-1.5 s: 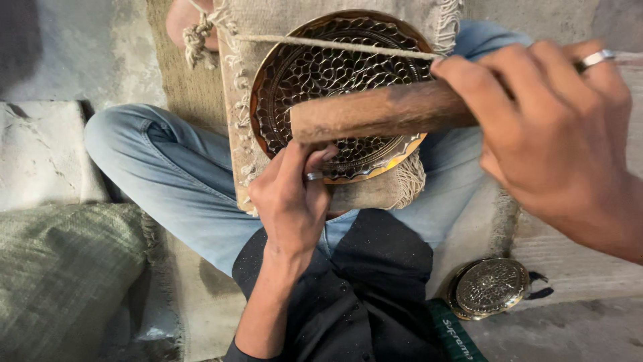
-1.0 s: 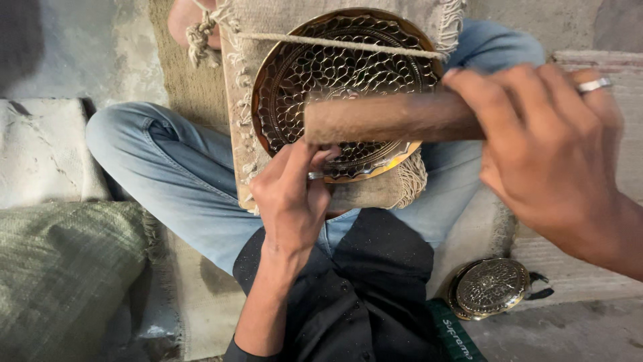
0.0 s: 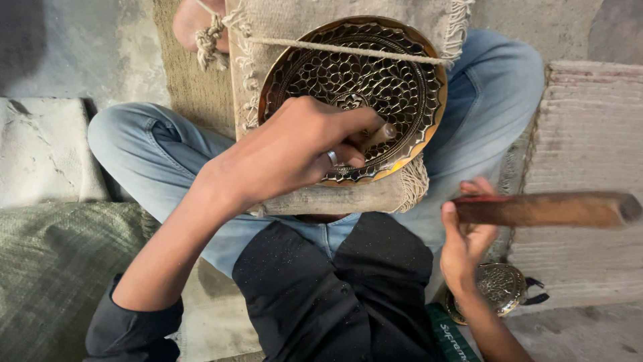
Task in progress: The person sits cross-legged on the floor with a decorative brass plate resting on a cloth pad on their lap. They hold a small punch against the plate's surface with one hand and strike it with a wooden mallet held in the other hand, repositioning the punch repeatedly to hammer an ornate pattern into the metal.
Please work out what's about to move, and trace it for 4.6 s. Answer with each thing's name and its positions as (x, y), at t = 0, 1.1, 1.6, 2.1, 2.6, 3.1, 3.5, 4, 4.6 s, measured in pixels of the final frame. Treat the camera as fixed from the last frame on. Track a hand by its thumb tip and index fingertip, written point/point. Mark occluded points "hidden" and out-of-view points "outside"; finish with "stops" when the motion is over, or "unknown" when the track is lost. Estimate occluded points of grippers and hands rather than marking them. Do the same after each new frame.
wooden mallet stick: (537, 210) (451, 150) (498, 141) (563, 124) (471, 146) (565, 121) (576, 130) (469, 147) (501, 140)
left hand: (344, 156)/(368, 139) (323, 156)/(360, 141) stops
right hand: (450, 206)/(475, 186) (478, 168)/(505, 156) (485, 169)/(509, 163) (488, 169)/(514, 148) (484, 165)/(509, 151) (483, 163)/(519, 152) (488, 160)/(513, 145) (484, 167)/(502, 155) (478, 165)/(499, 152)

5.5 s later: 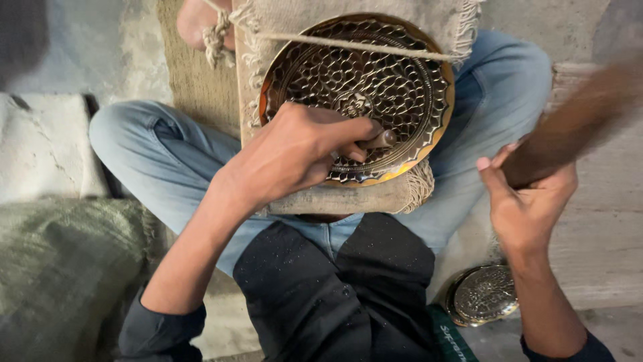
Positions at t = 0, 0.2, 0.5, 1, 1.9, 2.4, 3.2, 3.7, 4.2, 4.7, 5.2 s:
wooden mallet stick: (575, 129) (566, 136) (457, 144) (493, 142) (551, 148) (457, 159) (516, 144) (507, 146) (515, 146) (488, 151) (567, 155)
left hand: (324, 157)/(363, 136) (326, 154)/(364, 135) (326, 157)/(364, 136) (327, 154)/(369, 131) (326, 154)/(363, 132) (327, 148)/(367, 133) (332, 147)/(374, 127) (328, 147)/(371, 126) (327, 144)/(370, 124) stops
right hand: (485, 159)/(510, 151) (486, 160)/(513, 150) (491, 162)/(515, 152) (491, 164)/(512, 154) (488, 168)/(509, 160) (479, 180)/(502, 168) (500, 170)/(536, 154) (494, 160)/(527, 140) (488, 159)/(521, 136) (486, 160)/(520, 140) (481, 160)/(515, 141)

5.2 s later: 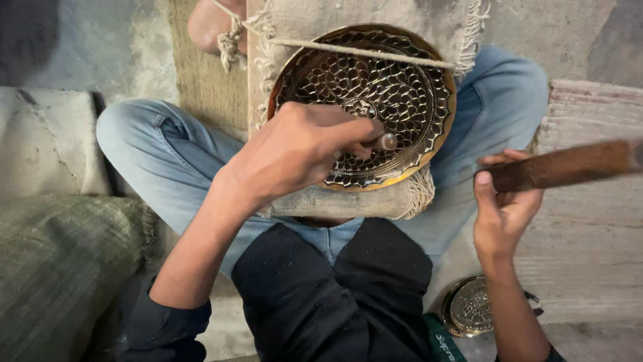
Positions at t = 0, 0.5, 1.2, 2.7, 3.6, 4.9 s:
wooden mallet stick: (563, 168) (577, 140) (571, 176) (564, 161) (489, 142) (504, 128)
small metal punch: (382, 142) (385, 138) (170, 53) (402, 141) (396, 135) (405, 129)
left hand: (334, 146)/(373, 129) (333, 148)/(370, 128) (229, 73)/(212, 54) (352, 148)/(392, 129) (345, 147)/(393, 122) (346, 144)/(391, 122)
right hand: (479, 170)/(512, 153) (483, 163)/(508, 131) (499, 176)/(545, 160) (521, 168)/(533, 173) (520, 148)/(537, 156) (542, 152)/(547, 148)

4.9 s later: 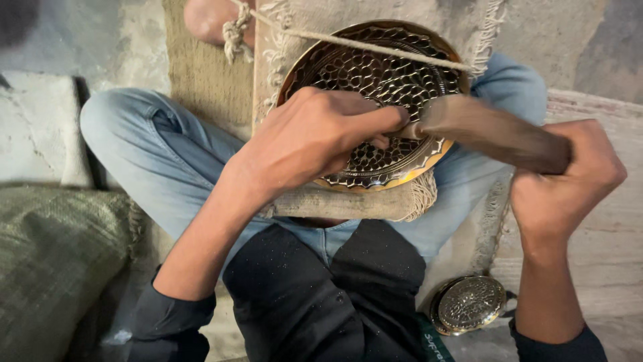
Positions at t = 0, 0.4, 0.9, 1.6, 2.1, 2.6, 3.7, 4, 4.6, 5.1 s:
wooden mallet stick: (497, 134) (597, 140) (489, 133) (599, 148) (498, 135) (541, 152) (517, 104) (602, 74) (582, 73) (503, 93)
small metal punch: (408, 131) (411, 129) (407, 128) (413, 128) (408, 128) (370, 119) (384, 117) stops
left hand: (347, 143)/(395, 123) (352, 139)/(398, 118) (351, 140)/(401, 117) (352, 140)/(400, 116) (347, 141)/(401, 116) (333, 120)/(368, 94) (335, 137)/(374, 98) stops
right hand: (533, 158)/(538, 155) (510, 149)/(536, 153) (528, 151)/(538, 155) (525, 155)/(543, 154) (525, 153)/(544, 156) (505, 164)/(539, 161) (549, 121)/(604, 73) (537, 116)/(550, 72) (509, 108)/(540, 64) (512, 103)/(540, 67)

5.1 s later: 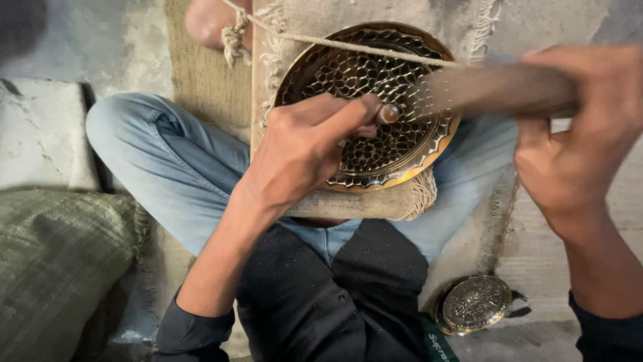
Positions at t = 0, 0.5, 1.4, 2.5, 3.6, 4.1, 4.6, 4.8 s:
wooden mallet stick: (502, 90) (471, 101) (595, 86) (583, 131) (525, 134) (586, 147) (604, 93) (477, 103)
small metal punch: (386, 115) (378, 114) (384, 120) (347, 135) (389, 128) (390, 96) (396, 116) (395, 116)
left hand: (334, 133)/(372, 101) (332, 138)/(369, 102) (333, 138)/(373, 104) (333, 132)/(363, 115) (334, 141)/(376, 110) (338, 126)/(381, 89) (341, 132)/(378, 106) (341, 130)/(379, 105)
right hand: (512, 100)/(539, 64) (518, 103)/(538, 67) (521, 109)/(566, 67) (505, 138)/(556, 109) (524, 157)/(549, 142) (529, 166)/(556, 138) (539, 121)/(590, 82) (516, 110)/(552, 77)

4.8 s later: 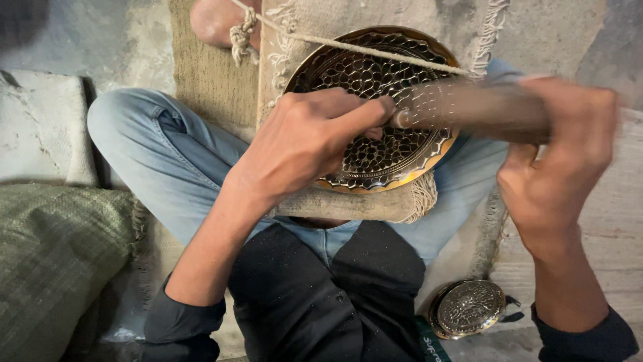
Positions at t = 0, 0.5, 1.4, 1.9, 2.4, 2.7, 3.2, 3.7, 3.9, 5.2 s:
wooden mallet stick: (477, 109) (582, 108) (557, 123) (479, 85) (444, 105) (439, 98) (452, 89) (447, 109) (449, 108) (508, 110)
small metal punch: (397, 120) (398, 119) (330, 144) (318, 135) (319, 135) (319, 134) (319, 131) (304, 139) (298, 142) (357, 136)
left hand: (343, 132)/(382, 108) (342, 134)/(384, 105) (328, 141)/(327, 127) (314, 145)/(315, 120) (312, 147)/(311, 120) (315, 144)/(319, 126) (314, 148)/(318, 129) (314, 147)/(320, 128) (304, 143)/(301, 127) (317, 157)/(345, 128)
right hand: (514, 117)/(550, 85) (504, 130)/(533, 94) (489, 167)/(514, 152) (566, 100)/(572, 72) (554, 103)/(536, 69) (548, 105)/(529, 71) (533, 108)/(532, 71) (542, 118)/(530, 82) (540, 125)/(541, 98) (543, 118)/(560, 87)

